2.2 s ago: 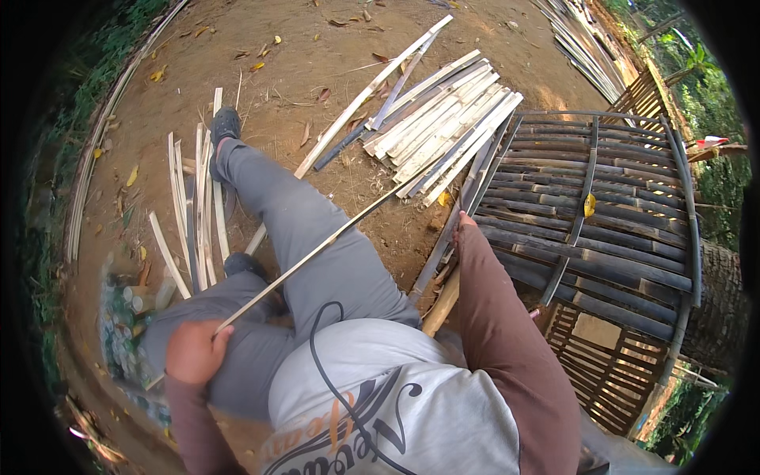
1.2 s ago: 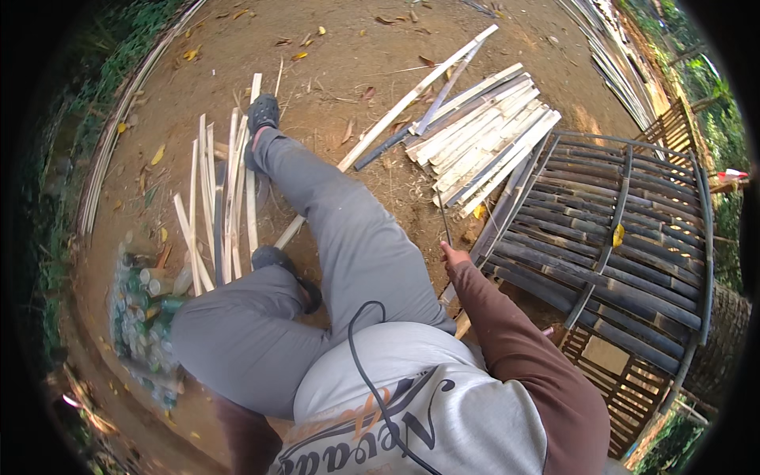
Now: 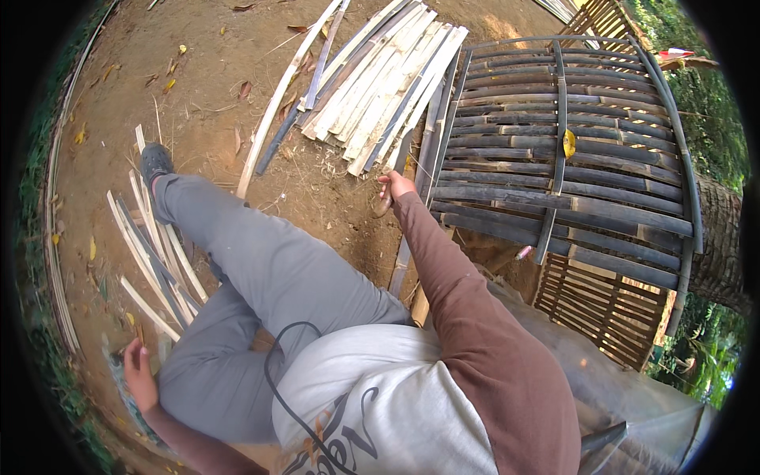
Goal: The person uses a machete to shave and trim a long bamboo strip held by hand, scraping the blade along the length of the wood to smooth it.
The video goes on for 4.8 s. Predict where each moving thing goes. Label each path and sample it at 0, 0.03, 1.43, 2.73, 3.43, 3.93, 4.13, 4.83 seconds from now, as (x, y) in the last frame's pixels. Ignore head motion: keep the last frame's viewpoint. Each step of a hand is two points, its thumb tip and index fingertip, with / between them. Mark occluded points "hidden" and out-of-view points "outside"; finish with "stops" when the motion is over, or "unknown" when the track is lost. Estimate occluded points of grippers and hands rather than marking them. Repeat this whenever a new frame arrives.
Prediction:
machete with dark blade: (393, 166) (392, 165) (375, 126) (335, 122) (301, 154) (340, 171) (318, 217) (391, 155)
wide pale bamboo strip: hidden hidden (384, 96) (375, 99) (340, 125) (345, 145) (344, 151) (364, 143)
left hand: (138, 351)/(134, 342) (139, 350)/(135, 341) (155, 362)/(156, 355) (162, 332)/(155, 317) (262, 216)/(252, 194) (291, 243)/(298, 228) (301, 251)/(309, 234) (282, 267)/(282, 246)
right hand: (386, 173)/(377, 181) (382, 172)/(375, 182) (363, 152)/(365, 150) (334, 164)/(331, 152) (304, 221)/(308, 209) (370, 221)/(376, 215) (361, 248)/(361, 233) (388, 182)/(390, 189)

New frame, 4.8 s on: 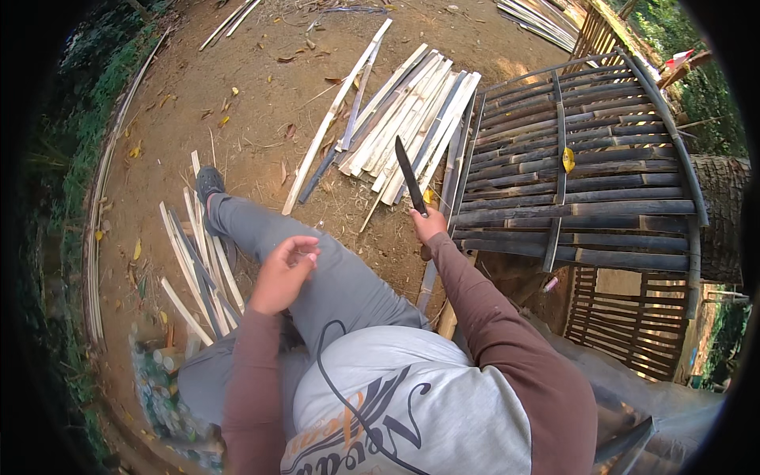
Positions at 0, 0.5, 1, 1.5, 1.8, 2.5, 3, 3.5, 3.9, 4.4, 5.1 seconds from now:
machete with dark blade: (413, 188) (372, 200) (363, 197) (376, 180) (363, 152) (376, 159) (391, 165) (357, 181) (416, 179) (415, 174) (416, 185)
wide pale bamboo strip: (393, 178) (393, 178) (387, 169) (379, 161) (369, 147) (345, 174) (337, 182) (304, 181) (310, 179) (312, 177) (293, 188)
left hand: (313, 257)/(314, 243) (160, 334)/(160, 328) (174, 339)/(175, 333) (171, 337)/(172, 329) (213, 299)/(212, 283) (275, 221)/(276, 214) (259, 231)/(256, 229) (219, 222)/(208, 222) (215, 222)/(201, 227) (203, 228)/(188, 233) (188, 249)/(178, 249)
right hand: (411, 211)/(414, 218) (374, 222)/(377, 219) (366, 217)/(366, 215) (360, 200)/(368, 196) (351, 184)/(360, 175) (383, 187)/(380, 191) (401, 182)/(405, 189) (373, 206)/(374, 213) (414, 184)/(417, 194) (418, 186)/(421, 192) (417, 191)/(420, 201)

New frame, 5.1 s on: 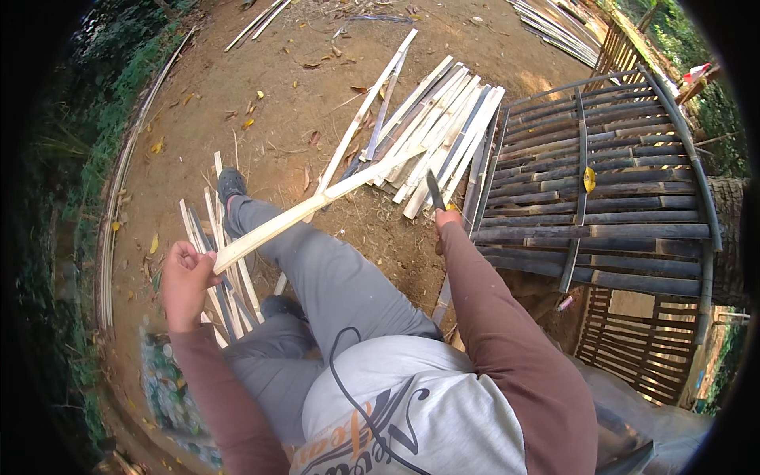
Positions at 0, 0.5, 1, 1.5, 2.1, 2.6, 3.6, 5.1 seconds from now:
machete with dark blade: (436, 199) (378, 199) (365, 231) (373, 226) (356, 246) (381, 222) (356, 237) (439, 187)
wide pale bamboo strip: (318, 201) (334, 225) (347, 239) (349, 239) (338, 252) (342, 252) (337, 257) (333, 264)
left hand: (208, 253)/(197, 251) (252, 293)/(260, 296) (287, 310)/(292, 324) (281, 323)/(288, 332) (280, 325)/(287, 336) (281, 338)/(288, 348) (274, 344)/(279, 360) (252, 357)/(259, 367)
right hand: (437, 206)/(439, 215) (398, 228)/(401, 235) (392, 254)/(403, 256) (398, 247)/(407, 249) (383, 259)/(398, 256) (400, 241)/(414, 246) (384, 255)/(398, 254) (443, 197)/(445, 215)

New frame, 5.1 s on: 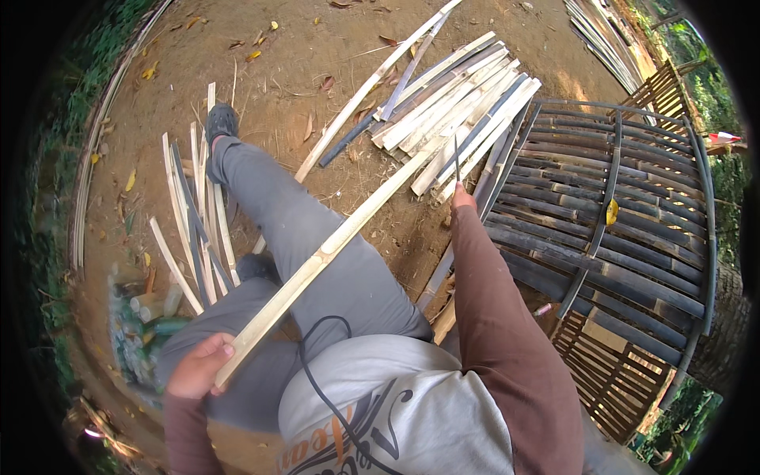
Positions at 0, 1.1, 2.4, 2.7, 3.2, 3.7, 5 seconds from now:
machete with dark blade: (457, 166) (378, 199) (381, 194) (369, 207) (351, 220) (397, 177) (360, 183)
wide pale bamboo strip: (335, 243) (355, 242) (356, 238) (356, 242) (347, 249) (354, 233) (317, 236)
left hand: (230, 345)/(238, 356) (289, 330)/(275, 329) (296, 320)/(282, 316) (300, 317)/(286, 313) (300, 324)/(285, 320) (285, 324)/(271, 321) (224, 343)/(212, 332)
right hand: (459, 179)/(456, 197) (398, 238)/(410, 242) (400, 234)/(413, 238) (396, 239)/(410, 242) (391, 242)/(405, 240) (413, 210)/(424, 219) (383, 212)/(390, 216)

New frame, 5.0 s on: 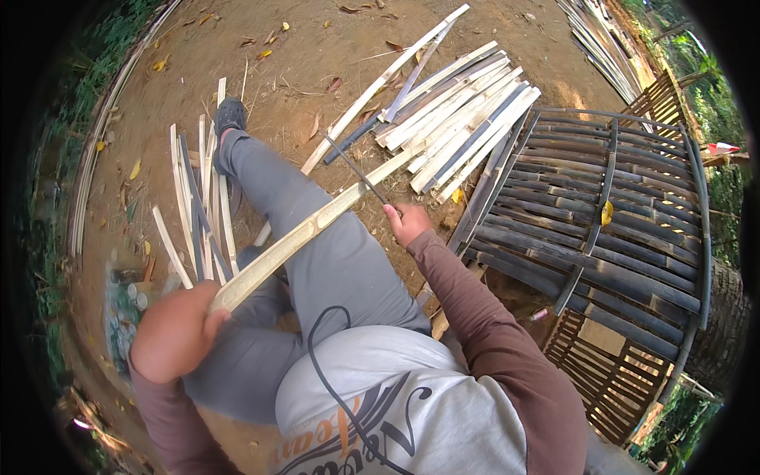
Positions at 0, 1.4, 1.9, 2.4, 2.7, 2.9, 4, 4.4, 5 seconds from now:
machete with dark blade: (363, 179) (405, 164) (365, 199) (405, 165) (363, 186) (379, 176) (388, 165) (379, 177) (399, 160)
wide pale bamboo strip: (323, 217) (302, 259) (313, 252) (308, 259) (303, 264) (305, 264) (298, 274) (297, 280) (295, 282)
left hand: (224, 319)/(213, 307) (163, 413)/(166, 412) (232, 378)/(213, 378) (218, 383)/(199, 387) (221, 383)/(200, 385) (221, 382)/(200, 386) (224, 383)/(203, 387) stops
right hand: (384, 207)/(391, 212) (416, 190)/(420, 207) (396, 224)/(414, 230) (412, 201)/(425, 209) (391, 212)/(407, 217) (396, 206)/(412, 212) (401, 198)/(416, 202) stops

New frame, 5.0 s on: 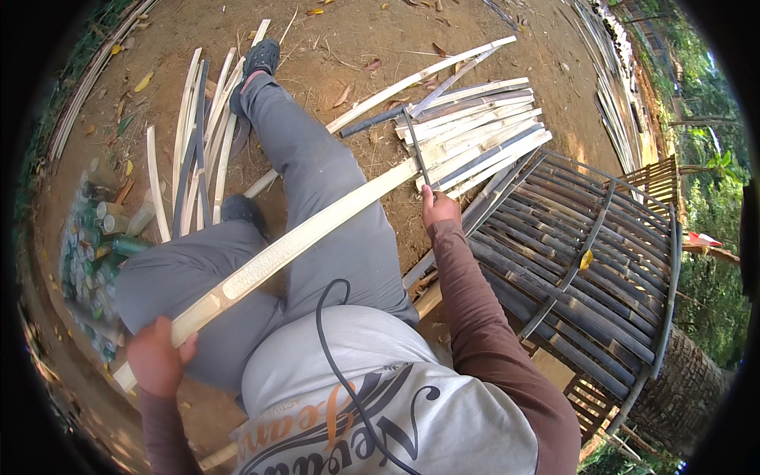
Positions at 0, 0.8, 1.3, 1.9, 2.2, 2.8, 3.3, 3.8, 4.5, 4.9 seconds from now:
machete with dark blade: (419, 156) (428, 153) (414, 159) (407, 185) (464, 161) (431, 145) (413, 152) (429, 149) (445, 180) (444, 148)
left hand: (190, 340)/(165, 337) (186, 342)/(165, 340) (187, 345)/(165, 344) (187, 347)/(164, 345) (188, 346)/(165, 343) (183, 350)/(160, 348) stops
right hand: (416, 191)/(427, 199) (420, 185)/(429, 197) (428, 185)/(438, 198) (428, 202)/(443, 209) (459, 188)/(455, 207) (440, 176)/(447, 186) (433, 175)/(442, 188) (436, 178)/(445, 190) (449, 193)/(448, 213) (442, 191)/(435, 207)

